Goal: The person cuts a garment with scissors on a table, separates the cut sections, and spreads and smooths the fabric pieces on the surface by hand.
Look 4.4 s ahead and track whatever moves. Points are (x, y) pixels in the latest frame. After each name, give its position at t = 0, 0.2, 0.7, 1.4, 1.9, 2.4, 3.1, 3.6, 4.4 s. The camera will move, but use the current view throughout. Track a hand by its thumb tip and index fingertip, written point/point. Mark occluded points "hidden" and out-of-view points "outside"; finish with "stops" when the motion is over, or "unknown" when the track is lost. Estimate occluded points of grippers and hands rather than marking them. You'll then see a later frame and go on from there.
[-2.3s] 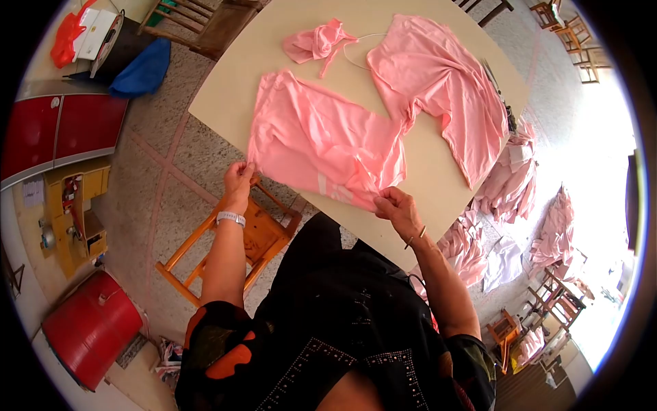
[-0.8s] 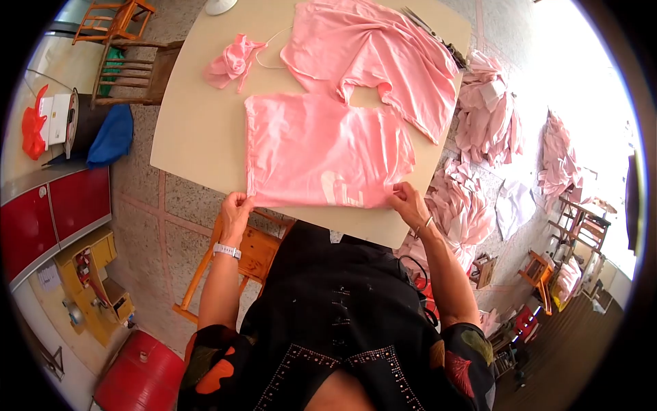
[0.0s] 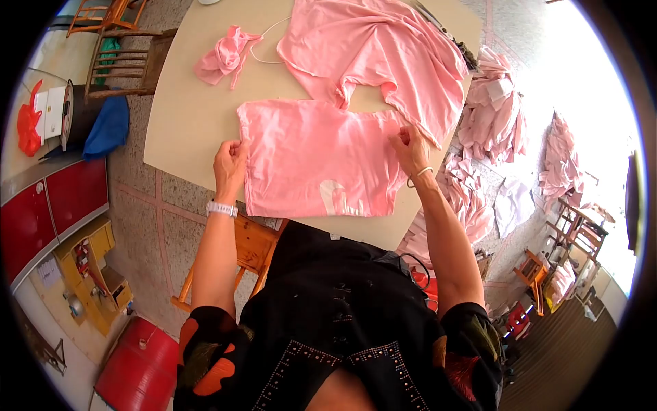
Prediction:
pink fabric piece with white print: (322, 158) (323, 157) (322, 156) (320, 157) (315, 152) (309, 157) (305, 164) (311, 160) (315, 171)
left hand: (246, 145)/(240, 149) (247, 143)/(243, 146) (247, 133)/(240, 137) (247, 127)/(241, 129) (234, 130)/(228, 132) (224, 142)/(219, 144) (223, 144)/(217, 142) (232, 126)/(224, 120) (336, 137)/(343, 131)
right hand: (393, 138)/(399, 138) (396, 135)/(402, 134) (398, 127)/(402, 128) (397, 132)/(398, 130) (395, 113)/(398, 114) (380, 118)/(385, 117) (379, 135)/(385, 132) (389, 145)/(396, 140) (391, 168)/(396, 149)

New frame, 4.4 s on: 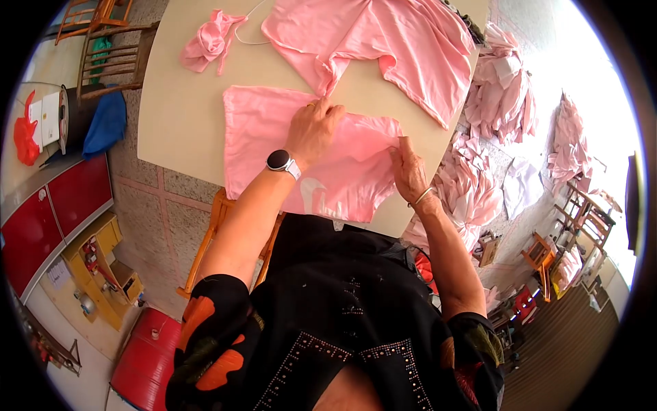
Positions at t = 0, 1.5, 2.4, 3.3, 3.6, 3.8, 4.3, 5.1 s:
left hand: (331, 119)/(339, 111) (324, 122)/(328, 114) (265, 123)/(264, 101) (271, 129)/(266, 108) (239, 142)/(226, 127) (226, 165)/(209, 162) (243, 188)/(243, 191) (233, 186)/(235, 191)
right hand: (393, 150)/(398, 130) (395, 163)/(405, 142) (398, 143)/(403, 138) (399, 139)/(406, 137) (398, 137)/(406, 136) (396, 148)/(404, 136) (396, 158)/(403, 135) (363, 213)/(361, 197)

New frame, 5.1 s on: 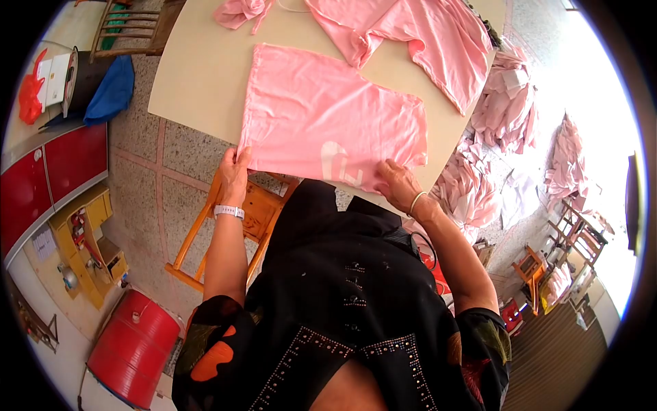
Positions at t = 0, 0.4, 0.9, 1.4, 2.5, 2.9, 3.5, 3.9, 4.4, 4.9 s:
pink fabric piece with white print: (332, 119) (324, 110) (319, 108) (319, 109) (302, 105) (298, 109) (293, 106) stops
left hand: (249, 146)/(249, 153) (239, 123)/(230, 121) (307, 154)/(297, 125) (320, 173)/(318, 144) (277, 149)/(265, 124) (281, 154)/(271, 129) stops
right hand: (380, 186)/(380, 170) (367, 183)/(364, 167) (360, 198)/(343, 176) (352, 197)/(337, 179) (312, 160)/(302, 143) (295, 89)/(281, 73) (273, 35)/(264, 30) (276, 58)/(269, 53) (264, 43)/(264, 34) (259, 57)/(267, 49)

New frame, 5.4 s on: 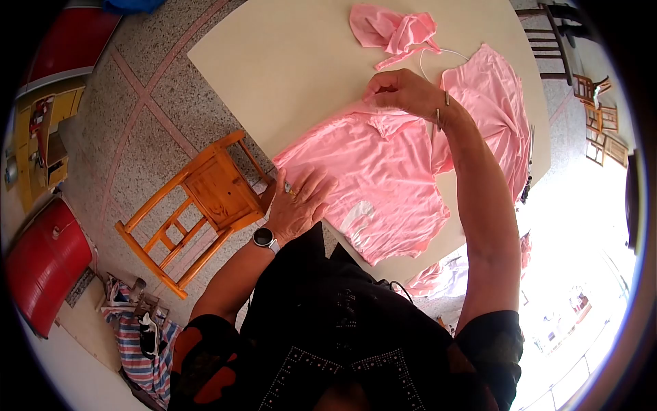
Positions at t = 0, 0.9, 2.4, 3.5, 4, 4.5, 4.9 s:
pink fabric piece with white print: (371, 181) (368, 174) (371, 171) (368, 164) (362, 157) (364, 150) (365, 156)
right hand: (377, 105)/(370, 101) (368, 115)/(376, 97) (382, 70)/(383, 61) (381, 63)/(385, 61) (376, 51)/(383, 47) (328, 183)/(324, 174) (324, 215)/(313, 201)

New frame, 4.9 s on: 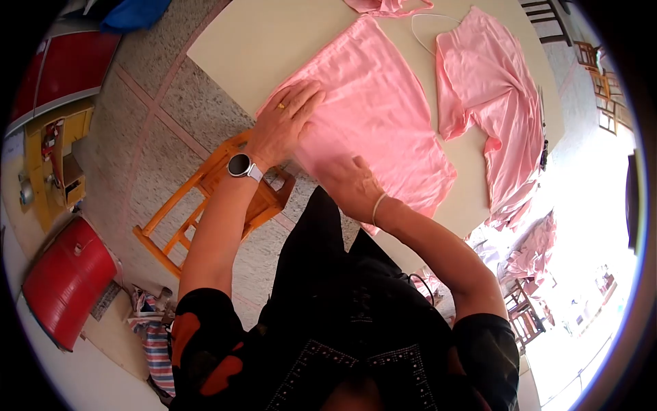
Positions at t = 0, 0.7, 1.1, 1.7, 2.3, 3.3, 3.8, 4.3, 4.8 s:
pink fabric piece with white print: (368, 125) (369, 132) (370, 136) (367, 138) (360, 135) (360, 130) (369, 132) (378, 137) (378, 137)
left hand: (308, 116)/(323, 91) (334, 142)/(337, 107) (332, 170)/(341, 140) (329, 206)/(351, 191) (269, 144)/(258, 134) (282, 130)/(278, 120) (334, 142)/(333, 107) (381, 127)/(384, 90) (386, 125)/(392, 93)
right hand: (334, 192)/(322, 178) (413, 185)/(411, 173) (380, 243)/(372, 229) (378, 232)/(373, 218) (337, 198)/(317, 178) (338, 197)/(314, 182) (347, 174)/(342, 151) (391, 153)/(400, 129) (416, 103)/(423, 98)

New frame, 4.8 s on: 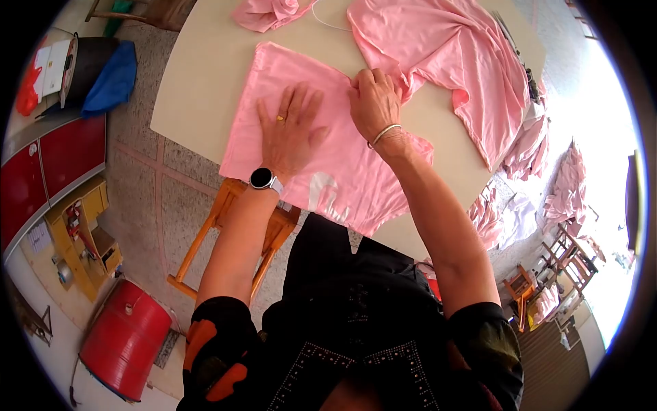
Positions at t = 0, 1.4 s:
left hand: (327, 127)/(319, 94) (298, 151)/(285, 117)
right hand: (351, 92)/(357, 82) (414, 168)/(424, 142)

